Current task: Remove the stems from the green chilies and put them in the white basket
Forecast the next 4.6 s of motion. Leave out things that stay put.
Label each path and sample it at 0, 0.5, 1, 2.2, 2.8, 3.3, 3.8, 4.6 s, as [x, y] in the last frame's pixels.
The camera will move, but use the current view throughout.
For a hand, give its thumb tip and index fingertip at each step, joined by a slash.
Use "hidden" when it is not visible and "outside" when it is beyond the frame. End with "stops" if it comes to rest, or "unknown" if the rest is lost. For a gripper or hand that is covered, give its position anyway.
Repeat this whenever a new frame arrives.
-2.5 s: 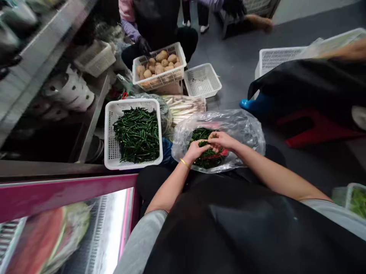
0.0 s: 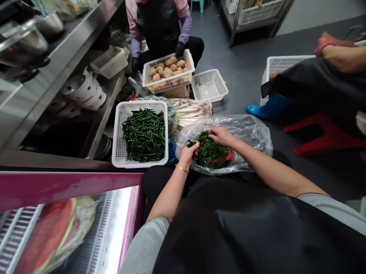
clear plastic bag of chilies: [224, 144] [224, 144] [224, 144] [224, 144] [224, 144] [224, 144] [216, 142] [216, 140]
handful of green chilies: [192, 145] [190, 141] [193, 139] [196, 146] [196, 145] [203, 149] [182, 126] [203, 151]
left hand: [202, 143]/[198, 144] [197, 142]/[194, 143] [202, 142]/[201, 139] [204, 146]/[202, 146] [206, 145]/[203, 145] [213, 154]/[211, 150] [189, 126]/[186, 125] [212, 154]/[206, 153]
right hand: [208, 137]/[208, 139] [206, 148]/[202, 140] [218, 135]/[217, 133] [215, 137]/[214, 137] [223, 141]/[225, 142] [214, 144]/[214, 149] unknown

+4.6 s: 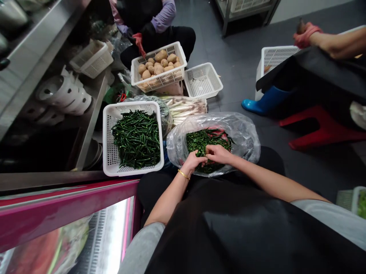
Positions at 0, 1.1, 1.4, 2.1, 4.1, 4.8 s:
handful of green chilies: [200, 155] [197, 154] [198, 153] [196, 157] [188, 144] [195, 153]
left hand: [210, 158]/[204, 156] [206, 151]/[203, 150] [207, 154]/[205, 151] [202, 152]/[201, 151] [198, 145]/[194, 145] [204, 151]/[203, 147]
right hand: [207, 156]/[210, 155] [216, 143]/[216, 145] [206, 158]/[210, 164] unknown

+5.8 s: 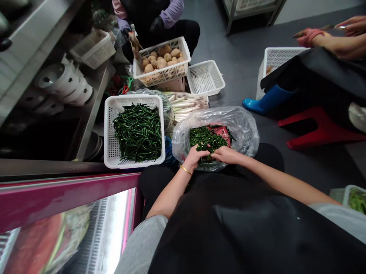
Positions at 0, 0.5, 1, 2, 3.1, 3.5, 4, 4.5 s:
handful of green chilies: [201, 150] [195, 148] [177, 136] hidden hidden hidden hidden hidden
handful of green chilies: hidden hidden hidden hidden [194, 149] [193, 148] [208, 151] [199, 153]
left hand: [210, 153]/[209, 146] [204, 147]/[202, 145] [189, 136]/[185, 134] [207, 141]/[205, 142] [195, 144]/[196, 146] [196, 146]/[199, 144] [218, 153]/[214, 155] [204, 149]/[205, 150]
right hand: [211, 156]/[216, 161] [217, 138]/[221, 139] [216, 141]/[217, 143] [220, 139]/[220, 138] [221, 137]/[216, 131] [220, 141]/[219, 140] [213, 144]/[217, 146] [219, 143]/[218, 143]

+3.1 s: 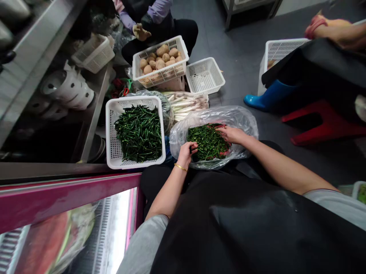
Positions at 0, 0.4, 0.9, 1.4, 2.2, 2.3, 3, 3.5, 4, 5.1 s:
handful of green chilies: [193, 148] [192, 147] [206, 150] [198, 152] [199, 151] [195, 147] [198, 151] [195, 148] [196, 151] [198, 152]
left hand: [194, 143]/[195, 145] [195, 145]/[198, 144] [217, 152]/[213, 153] [202, 148]/[204, 149] [203, 149]/[203, 151] [200, 150]/[202, 146] [199, 140]/[201, 147] [196, 142]/[201, 142] [201, 144]/[203, 146] [199, 141]/[201, 149]
right hand: [221, 136]/[216, 130] [220, 139]/[219, 139] [211, 143]/[216, 144] [218, 141]/[218, 141] [211, 138]/[208, 139] [216, 141]/[214, 140] [205, 137]/[205, 135] [218, 144]/[216, 142] [216, 147]/[217, 147] [215, 141]/[214, 139]

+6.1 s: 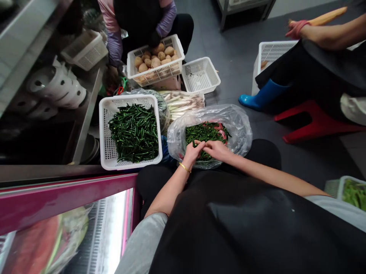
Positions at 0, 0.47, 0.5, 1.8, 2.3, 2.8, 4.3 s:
left hand: [204, 142]/[200, 145] [194, 139]/[195, 144] [194, 139]/[195, 143] [195, 141]/[197, 142] [201, 142]/[199, 143] [209, 138]/[205, 141] [205, 135]/[203, 138]
right hand: [204, 148]/[205, 151] [211, 133]/[211, 132] [210, 132]/[211, 132] [218, 139]/[215, 139] [215, 132]/[215, 133] [202, 131]/[207, 135] [209, 146]/[213, 151]

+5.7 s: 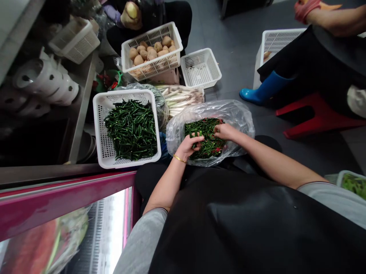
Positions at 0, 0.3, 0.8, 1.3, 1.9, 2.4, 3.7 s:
clear plastic bag of chilies: [210, 132] [210, 132] [210, 132] [210, 132] [204, 132] stops
handful of green chilies: [195, 142] [196, 144] [197, 146] [195, 150] [177, 115] [182, 134] [190, 143]
left hand: [204, 139]/[199, 140] [200, 140]/[200, 140] [208, 141]/[201, 144] [200, 144]/[199, 148] [181, 110]/[179, 111] [191, 131]/[189, 131] [196, 135]/[194, 138]
right hand: [216, 135]/[214, 134] [220, 136]/[222, 136] [205, 135]/[208, 140] [208, 138]/[211, 140] [211, 133]/[211, 134] [209, 133]/[211, 133] [205, 133]/[205, 134]

